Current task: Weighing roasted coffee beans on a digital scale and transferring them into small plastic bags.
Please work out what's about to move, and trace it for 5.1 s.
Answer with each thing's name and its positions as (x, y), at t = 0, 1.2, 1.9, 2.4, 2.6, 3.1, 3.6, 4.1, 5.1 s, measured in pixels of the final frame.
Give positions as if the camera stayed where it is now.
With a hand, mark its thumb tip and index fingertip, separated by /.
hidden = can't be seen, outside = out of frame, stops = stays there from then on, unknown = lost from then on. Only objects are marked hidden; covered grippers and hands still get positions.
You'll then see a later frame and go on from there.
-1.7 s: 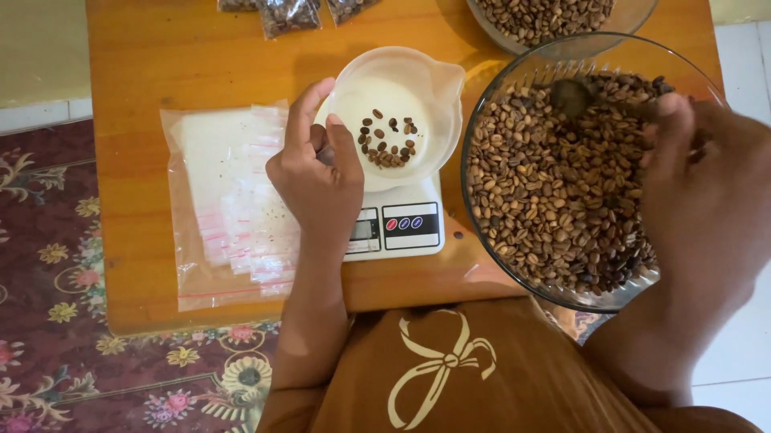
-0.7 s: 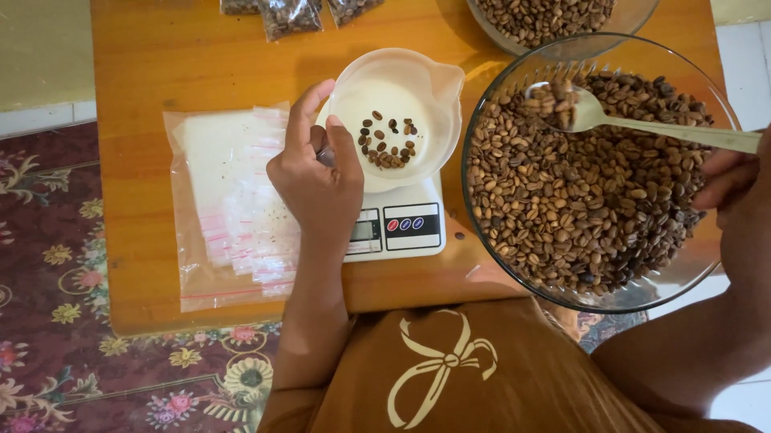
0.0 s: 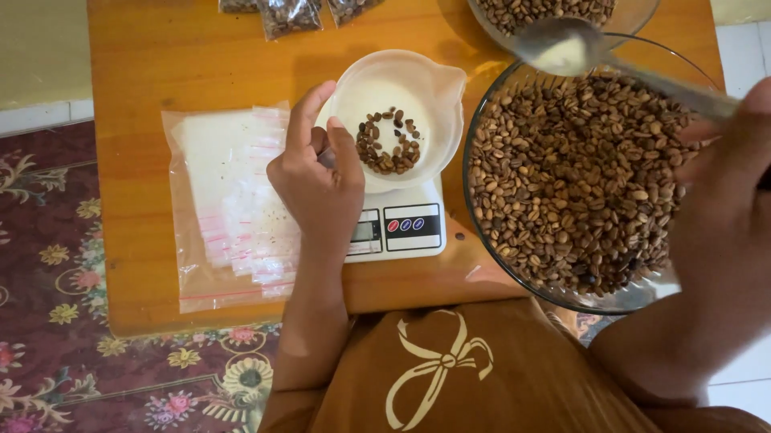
metal spoon: (644, 77) (658, 136) (491, 118) (654, 92) (624, 118) (648, 137) (636, 117) (618, 88) (651, 134)
right hand: (754, 100)/(690, 146) (766, 130)/(713, 174) (561, 134)/(543, 159) (720, 87)/(688, 127) (679, 98)/(645, 151) (758, 111)/(713, 171) unknown

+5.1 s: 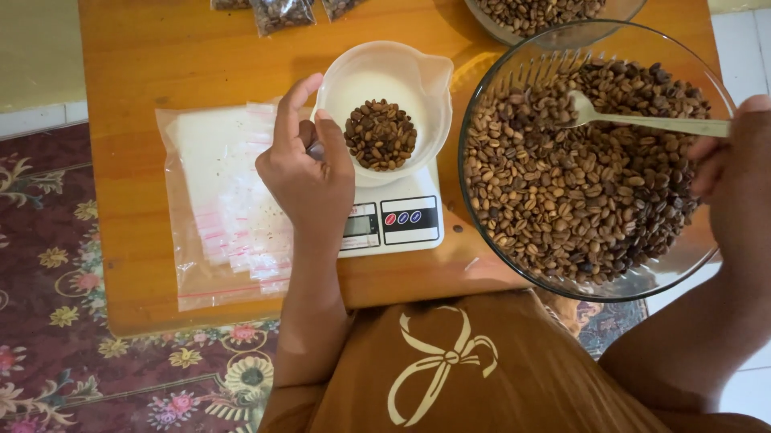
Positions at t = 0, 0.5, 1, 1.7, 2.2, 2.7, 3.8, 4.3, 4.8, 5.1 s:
metal spoon: (644, 121) (622, 95) (630, 70) (625, 127) (658, 113) (495, 91) (641, 115) (636, 98) (541, 82) (656, 81)
right hand: (754, 102)/(702, 156) (758, 72)/(691, 133) (743, 92)/(692, 116) (697, 100)/(655, 189) outside/(725, 156) (569, 106)/(545, 131) (736, 91)/(687, 176) outside/(734, 123) (644, 98)/(596, 129) (717, 72)/(696, 123)

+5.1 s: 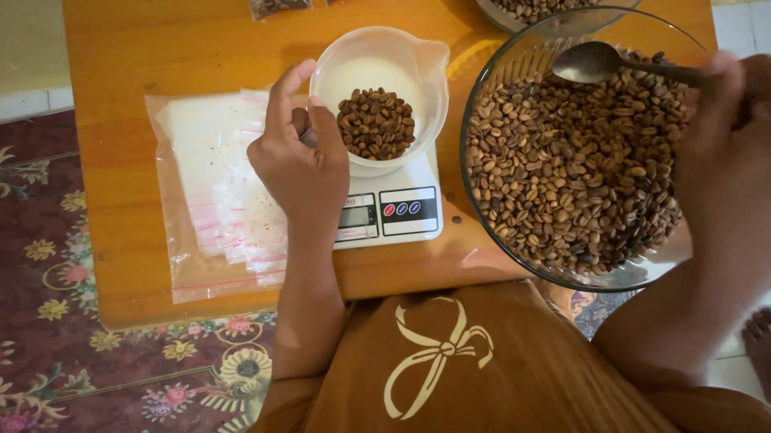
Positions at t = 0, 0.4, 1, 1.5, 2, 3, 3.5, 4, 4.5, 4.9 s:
metal spoon: (657, 70) (621, 109) (655, 108) (607, 88) (475, 82) (615, 110) (618, 122) (617, 116) stops
translucent plastic measuring cup: (378, 100) (376, 101) (375, 103) (378, 103) (378, 104) (374, 102) (373, 100) (372, 99) (362, 89) (362, 89)
left hand: (310, 101)/(315, 72) (308, 102)/(312, 71) (308, 101)/(310, 72) (310, 105)/(311, 74) (309, 106)/(314, 75) (304, 105)/(306, 76) (301, 105)/(304, 73) (301, 102)/(300, 69) (291, 94)/(286, 63) (259, 100)/(258, 63)
right hand: (719, 61)/(696, 113) (681, 83)/(647, 172) (759, 95)/(712, 154) (756, 54)/(694, 114) (536, 94)/(515, 121) (649, 91)/(660, 114) (670, 136)/(697, 125) (497, 154)/(517, 140) (444, 220)/(450, 211) (449, 219)/(450, 210)

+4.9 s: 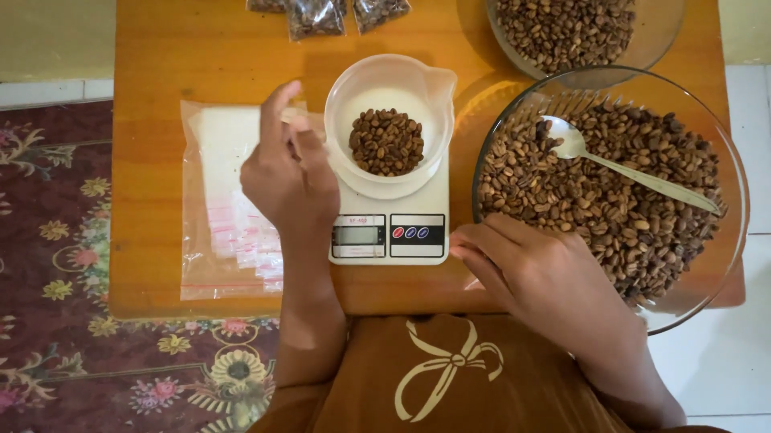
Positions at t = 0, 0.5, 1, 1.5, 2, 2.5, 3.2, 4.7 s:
small clear zip bag with red seal: hidden hidden hidden (290, 141) (211, 68) (467, 242) (455, 183) (467, 201)
left hand: (294, 123)/(297, 88) (257, 155)/(243, 154) (285, 119)/(265, 105) (264, 120)/(268, 118) (156, 106)/(152, 86) (432, 271)/(435, 245) (402, 197)/(421, 206) (471, 252)/(463, 233)
right hand: (459, 253)/(460, 243) (455, 255)/(457, 240) (456, 255)/(458, 240) (458, 252)/(462, 243) (458, 255)/(462, 237) (474, 253)/(476, 206) (504, 217)/(520, 227) (477, 244)/(485, 242)

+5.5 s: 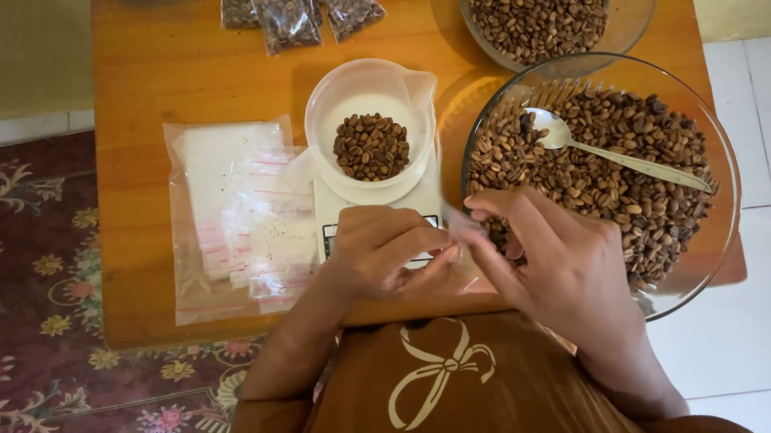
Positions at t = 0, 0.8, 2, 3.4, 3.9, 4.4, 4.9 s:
small clear zip bag with red seal: (461, 229) (486, 231) (489, 215) (494, 235) (491, 233) (479, 235) (471, 225)
left hand: (455, 241)/(447, 244) (440, 226)/(447, 192) (412, 201)/(423, 194) (437, 207)/(438, 202) (442, 201)/(443, 193) (400, 195)/(423, 184) (394, 206)/(411, 188)
right hand: (456, 231)/(481, 208) (514, 234)/(502, 231) (548, 216)/(521, 192) (529, 226)/(516, 205) (529, 221)/(512, 205) (531, 216)/(514, 196) (512, 243)/(527, 266)

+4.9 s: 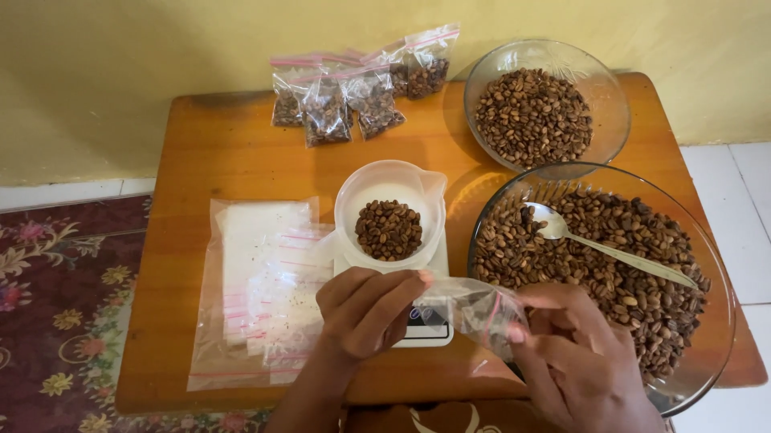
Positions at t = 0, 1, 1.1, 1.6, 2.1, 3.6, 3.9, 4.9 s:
small clear zip bag with red seal: (476, 313) (521, 281) (510, 282) (506, 284) (491, 313) (485, 323) (472, 313) (466, 314)
left hand: (409, 292)/(424, 277) (425, 284)/(430, 275) (475, 304)/(452, 284) (422, 281)/(430, 290) (393, 270)/(410, 227) (498, 345)/(495, 276) (485, 329)/(481, 254) (425, 307)/(406, 243)
right hand: (513, 331)/(528, 354) (580, 311)/(565, 277) (562, 305)/(549, 268) (559, 297)/(547, 259) (545, 327)/(509, 314) (513, 332)/(511, 316) (499, 355)/(496, 300) (502, 330)/(512, 316)

